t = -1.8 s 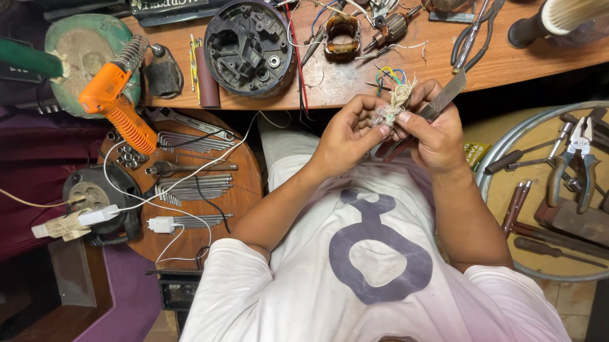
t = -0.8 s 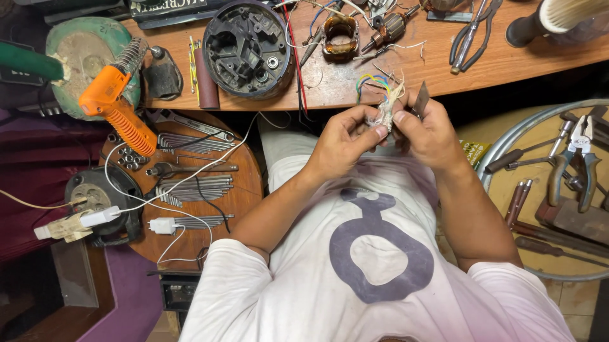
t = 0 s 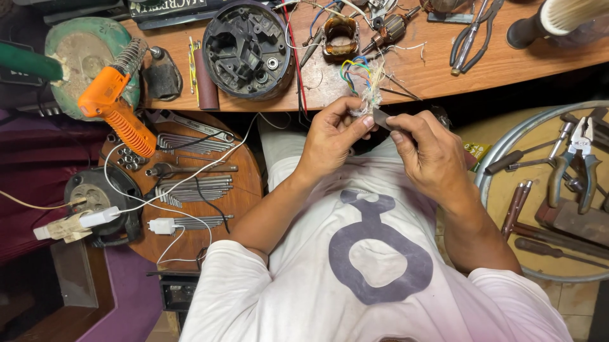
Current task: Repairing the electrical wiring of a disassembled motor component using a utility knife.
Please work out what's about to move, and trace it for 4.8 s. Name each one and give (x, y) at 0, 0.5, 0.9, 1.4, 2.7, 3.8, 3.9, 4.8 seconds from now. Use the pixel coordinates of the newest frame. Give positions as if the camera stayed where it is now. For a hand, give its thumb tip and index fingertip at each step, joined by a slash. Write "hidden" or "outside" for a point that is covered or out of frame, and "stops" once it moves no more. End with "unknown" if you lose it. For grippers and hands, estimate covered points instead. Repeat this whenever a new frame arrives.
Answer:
frayed cable with colored wires: (369, 95) (372, 96) (378, 96) (369, 97) (401, 111) (397, 105) (402, 105) (391, 105)
utility knife with dark red handle: (402, 131) (402, 124) (412, 113) (402, 129) (439, 126) (434, 112) (442, 112) (433, 117)
left hand: (369, 120)/(369, 109) (373, 125)/(369, 109) (371, 119)/(370, 110) (372, 122)/(369, 114) (390, 130)/(386, 123) (375, 109)/(377, 108) (366, 100)/(370, 100) (368, 100)/(374, 105)
right hand: (394, 132)/(388, 119) (394, 122)/(390, 110) (406, 113)/(401, 100) (395, 128)/(389, 116) (416, 114)/(425, 116) (396, 114)/(402, 108) (404, 108)/(412, 103) (410, 109)/(422, 105)

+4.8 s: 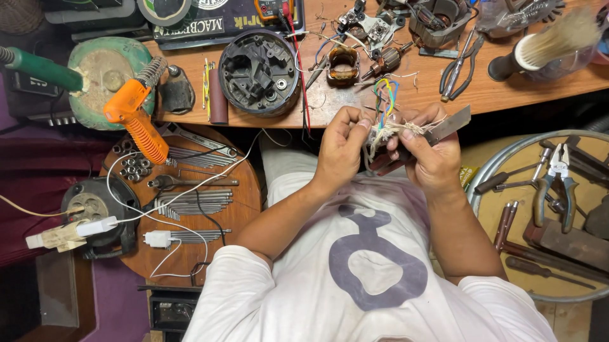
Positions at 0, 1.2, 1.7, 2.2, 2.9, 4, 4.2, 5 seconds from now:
frayed cable with colored wires: (388, 126) (398, 133) (405, 136) (392, 131) (397, 135) (404, 133) (394, 127) (402, 136)
utility knife with dark red handle: (426, 139) (423, 125) (436, 117) (427, 124) (434, 121) (447, 123) stops
left hand: (368, 121)/(374, 125) (389, 143)/(392, 133) (391, 168)/(395, 160) (387, 143)/(388, 133) (391, 151)/(396, 142) (401, 147)/(407, 125) (374, 134)/(376, 123) (399, 149)/(401, 140)
right hand: (405, 130)/(416, 128) (410, 104)/(404, 116) (422, 100)/(415, 111) (406, 119)/(395, 117) (405, 115)/(407, 113) (421, 121)/(422, 115) (415, 118)/(415, 114) (404, 116)/(411, 114)

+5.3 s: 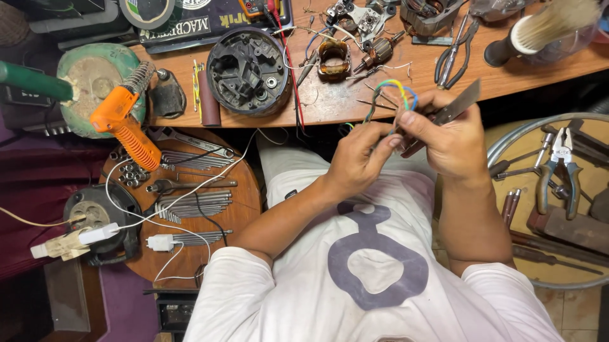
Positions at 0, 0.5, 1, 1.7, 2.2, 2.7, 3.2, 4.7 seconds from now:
frayed cable with colored wires: (397, 123) (390, 120) (386, 116) (390, 119) (374, 110) (359, 99) (370, 95) (374, 110)
utility knife with dark red handle: (438, 119) (425, 126) (423, 124) (440, 118) (442, 128) (423, 132) (400, 139) (394, 153)
left hand: (396, 141)/(403, 131) (381, 147)/(390, 135) (381, 137)/(375, 110) (375, 136)/(374, 135) (361, 114)/(363, 104) (359, 108)/(349, 106) (360, 103)/(367, 107) (364, 116)/(368, 111)
right hand: (392, 115)/(402, 112) (381, 140)/(388, 122) (374, 139)/(379, 121) (409, 110)/(410, 113) (434, 113)/(433, 94) (427, 121)/(429, 109) (389, 144)/(392, 115) (382, 158)/(386, 111)

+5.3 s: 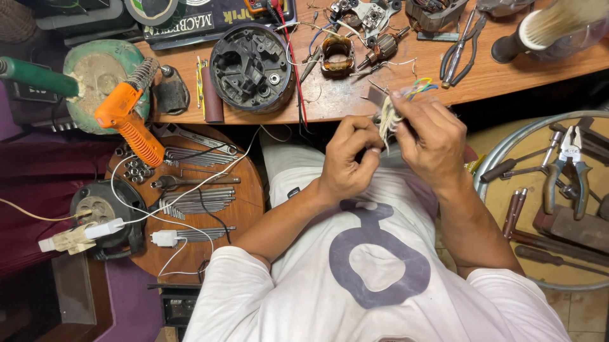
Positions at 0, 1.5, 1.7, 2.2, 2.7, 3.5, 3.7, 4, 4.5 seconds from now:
frayed cable with colored wires: (390, 113) (370, 118) (387, 112) (386, 116) (385, 112) (369, 111) (365, 114) (369, 119) (378, 116)
utility knife with dark red handle: (402, 116) (557, 104) (468, 137) (418, 128) (425, 116) (414, 127) (410, 134) (408, 135) (390, 132)
left hand: (378, 145)/(384, 145) (353, 136)/(358, 147) (361, 133)/(382, 136) (385, 150)/(382, 144) (376, 134)/(381, 132) (371, 123)/(372, 118) (379, 132)/(372, 127) (386, 136)/(366, 133) (376, 126)/(377, 135)
right hand: (391, 115)/(387, 99) (547, 112)/(565, 104) (433, 145)/(447, 112) (391, 128)/(393, 128) (385, 117)/(393, 98) (405, 130)/(415, 111) (398, 137)/(405, 117) (395, 139)/(402, 117) (385, 133)/(379, 117)

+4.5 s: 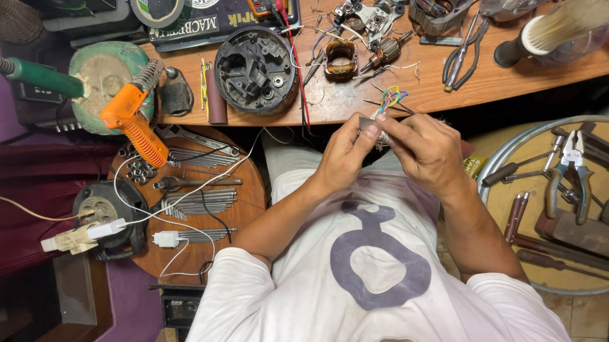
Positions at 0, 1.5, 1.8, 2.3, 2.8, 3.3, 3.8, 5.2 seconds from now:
frayed cable with colored wires: (380, 119) (396, 126) (376, 112) (369, 106) (370, 108) (363, 106) (384, 119) (376, 132)
utility knife with dark red handle: (392, 135) (440, 130) (412, 154) (401, 154) (415, 144) (408, 157) (420, 125) (403, 141)
left hand: (378, 130)/(379, 138) (375, 135)/(382, 132) (364, 120)/(370, 114) (365, 122)/(367, 113) (365, 122)/(369, 113) (358, 120)/(362, 106) (386, 137)/(384, 115) (366, 123)/(369, 119)
right hand: (387, 136)/(381, 120) (403, 131)/(406, 134) (385, 157)/(386, 147) (376, 157)/(379, 156) (385, 145)/(390, 136) (395, 167)/(392, 155) (392, 125)/(395, 125) (388, 127)/(386, 136)

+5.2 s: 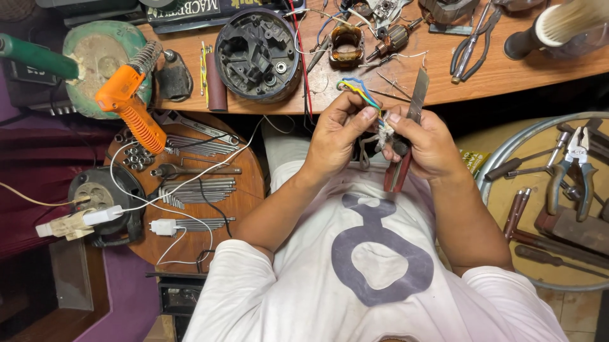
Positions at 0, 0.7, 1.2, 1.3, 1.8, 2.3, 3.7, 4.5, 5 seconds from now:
frayed cable with colored wires: (380, 122) (381, 115) (367, 114) (369, 113) (376, 123) (381, 114) (397, 100) (396, 105) (399, 100)
utility knife with dark red handle: (407, 131) (415, 128) (410, 121) (419, 116) (419, 125) (418, 133) (434, 119) (438, 132) (447, 115)
left hand: (371, 111)/(374, 107) (376, 114)/(377, 112) (356, 109)/(363, 107) (361, 108)/(367, 106) (368, 104)/(377, 105) (371, 98)/(368, 102) (393, 124)/(393, 107) (395, 130)/(382, 97) (396, 130)/(399, 122)
right hand: (393, 117)/(390, 126) (384, 121)/(387, 115) (387, 133)/(386, 120) (389, 127)/(392, 118) (386, 127)/(389, 131) (369, 142)/(394, 119) (399, 113)/(403, 110) (398, 132)/(403, 133) (403, 108)/(410, 100)

